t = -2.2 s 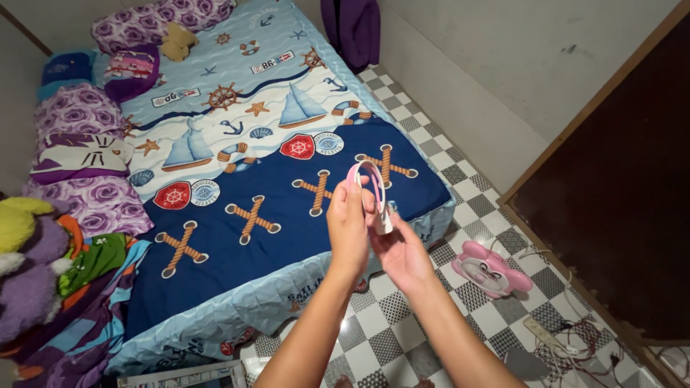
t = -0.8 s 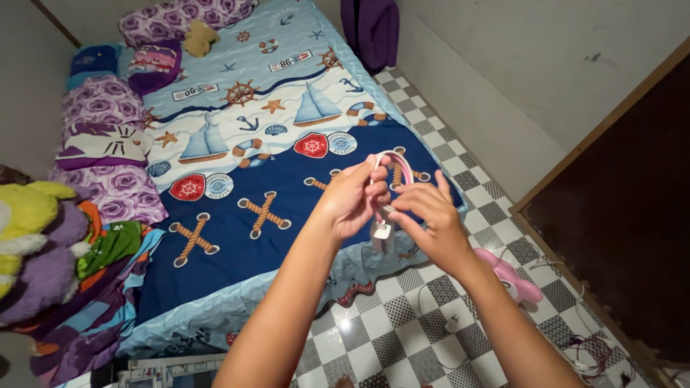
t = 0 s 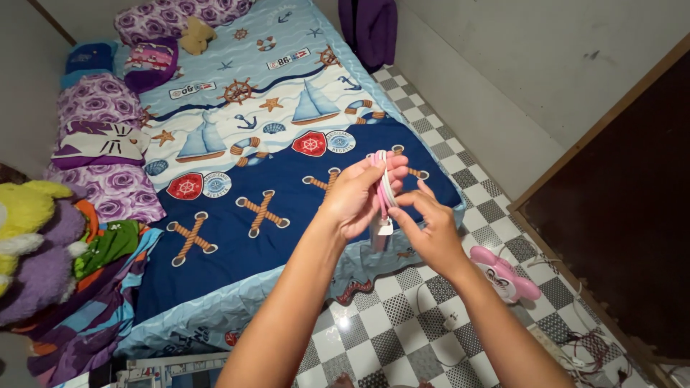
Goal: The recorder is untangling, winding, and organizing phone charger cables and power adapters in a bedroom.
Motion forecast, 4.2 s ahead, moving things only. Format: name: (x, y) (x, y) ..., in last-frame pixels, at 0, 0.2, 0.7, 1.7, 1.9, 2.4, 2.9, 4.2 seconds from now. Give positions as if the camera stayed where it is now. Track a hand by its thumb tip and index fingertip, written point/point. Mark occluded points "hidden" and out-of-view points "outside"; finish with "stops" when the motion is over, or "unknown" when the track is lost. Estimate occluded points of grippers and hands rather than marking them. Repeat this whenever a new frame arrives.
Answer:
Hello Kitty charger with pink and white cable: (384, 210) (386, 210) (403, 211) (392, 210) (391, 212) (390, 212) (399, 216) (399, 219)
left hand: (383, 162)/(399, 159) (387, 164)/(400, 156) (398, 175)/(417, 165) (387, 164)/(396, 162) (385, 163)/(397, 163) (387, 167)/(403, 160) (395, 178)/(414, 173) (392, 183)/(411, 183)
right hand: (393, 212)/(396, 207) (396, 214)/(399, 208) (442, 181)/(417, 171) (397, 220)/(405, 208) (395, 221)/(403, 207) (402, 219)/(403, 210) (451, 176)/(432, 159) (441, 184)/(423, 176)

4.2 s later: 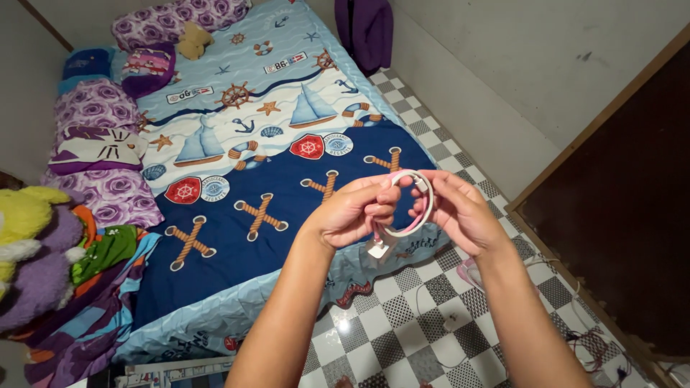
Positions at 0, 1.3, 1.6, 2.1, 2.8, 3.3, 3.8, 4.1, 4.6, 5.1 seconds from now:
Hello Kitty charger with pink and white cable: (395, 219) (387, 191) (388, 193) (408, 193) (432, 179) (423, 175) (406, 165) (382, 164) (297, 172) (166, 209)
left hand: (387, 182)/(406, 182) (378, 154)/(394, 151) (376, 158)/(391, 152) (371, 162)/(382, 155) (393, 169)/(411, 170) (387, 170)/(403, 172) (381, 158)/(385, 171) (364, 159)/(366, 165) (287, 174)/(290, 168) (158, 214)/(162, 207)
right hand: (436, 183)/(418, 175) (411, 230)/(385, 233) (410, 223)/(382, 230) (436, 208)/(423, 202) (467, 160)/(429, 153) (451, 158)/(425, 154) (428, 144)/(411, 144) (395, 145)/(380, 142) (302, 151)/(291, 153) (159, 187)/(153, 192)

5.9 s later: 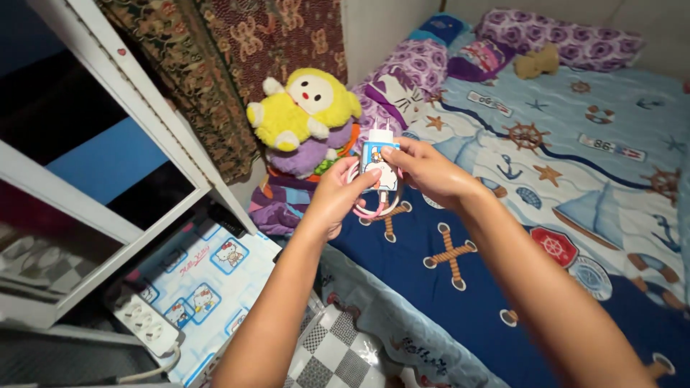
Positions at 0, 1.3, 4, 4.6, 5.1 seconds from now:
Hello Kitty charger with pink and white cable: (378, 172) (234, 198) (93, 271) (80, 269) (83, 250)
left hand: (378, 173)/(373, 164) (231, 219)/(238, 218) (83, 291)/(92, 276) (69, 286)/(81, 267) (78, 261)/(74, 240)
right hand: (386, 153)/(374, 155) (40, 234)/(60, 213) unknown

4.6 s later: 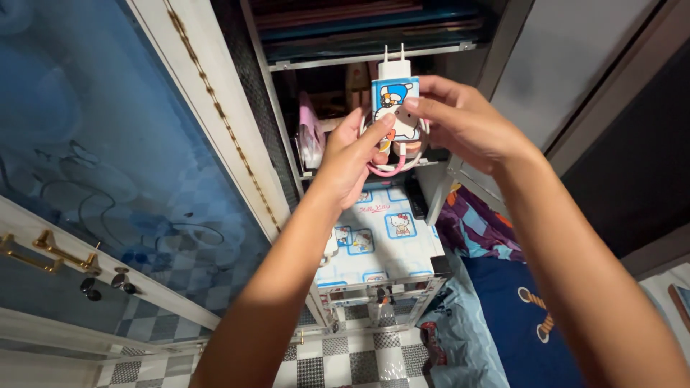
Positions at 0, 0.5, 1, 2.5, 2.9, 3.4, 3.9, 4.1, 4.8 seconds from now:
Hello Kitty charger with pink and white cable: (396, 113) (398, 104) (408, 87) outside outside outside outside outside outside
left hand: (387, 118)/(390, 114) (396, 108)/(393, 97) (406, 91)/(398, 79) outside outside outside outside outside outside
right hand: (413, 99)/(402, 87) (406, 100)/(396, 93) (416, 77)/(404, 71) outside outside outside outside outside outside

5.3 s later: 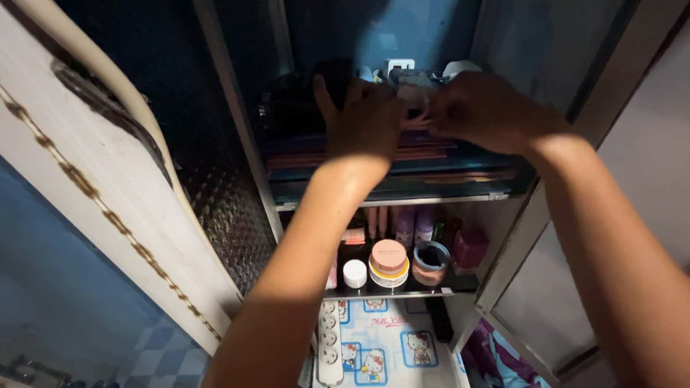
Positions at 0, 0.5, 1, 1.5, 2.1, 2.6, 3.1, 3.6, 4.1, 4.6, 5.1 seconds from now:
small white power adapter: (461, 71) (461, 71) (461, 71) (461, 71) (461, 71) (460, 69) (459, 66) (458, 64) (454, 59) (460, 61) (460, 61)
left hand: (388, 120)/(400, 115) (380, 117)/(395, 118) (380, 115)/(396, 117) (397, 119)/(411, 113) (403, 127)/(412, 113) (408, 127)/(415, 112) (405, 128)/(411, 114) (410, 126)/(412, 115) (408, 128)/(415, 105) (406, 127)/(405, 111) (402, 129)/(407, 108)
right hand: (431, 133)/(434, 119) (431, 127)/(432, 115) (438, 121)/(436, 117) (445, 117)/(443, 115) (446, 113)/(443, 110) (407, 78)/(406, 71) (426, 74)/(420, 78) (447, 53)/(438, 51) (445, 63)/(451, 58) (446, 119)/(443, 105) (439, 122)/(439, 115)

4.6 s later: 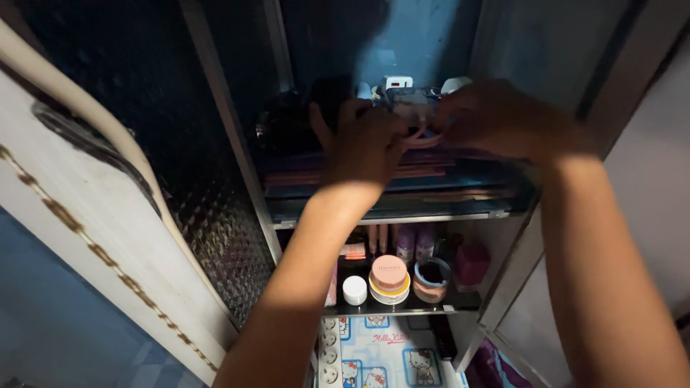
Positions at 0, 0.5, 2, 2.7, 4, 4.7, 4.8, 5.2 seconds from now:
left hand: (405, 148)/(403, 134) (400, 151)/(405, 131) (399, 146)/(408, 132) (390, 147)/(402, 131) (394, 149)/(401, 130) (395, 145)/(405, 124) stops
right hand: (443, 141)/(440, 127) (436, 144)/(436, 137) (437, 144)/(435, 134) (433, 143)/(430, 135) (443, 127)/(430, 120) (430, 142)/(430, 134) stops

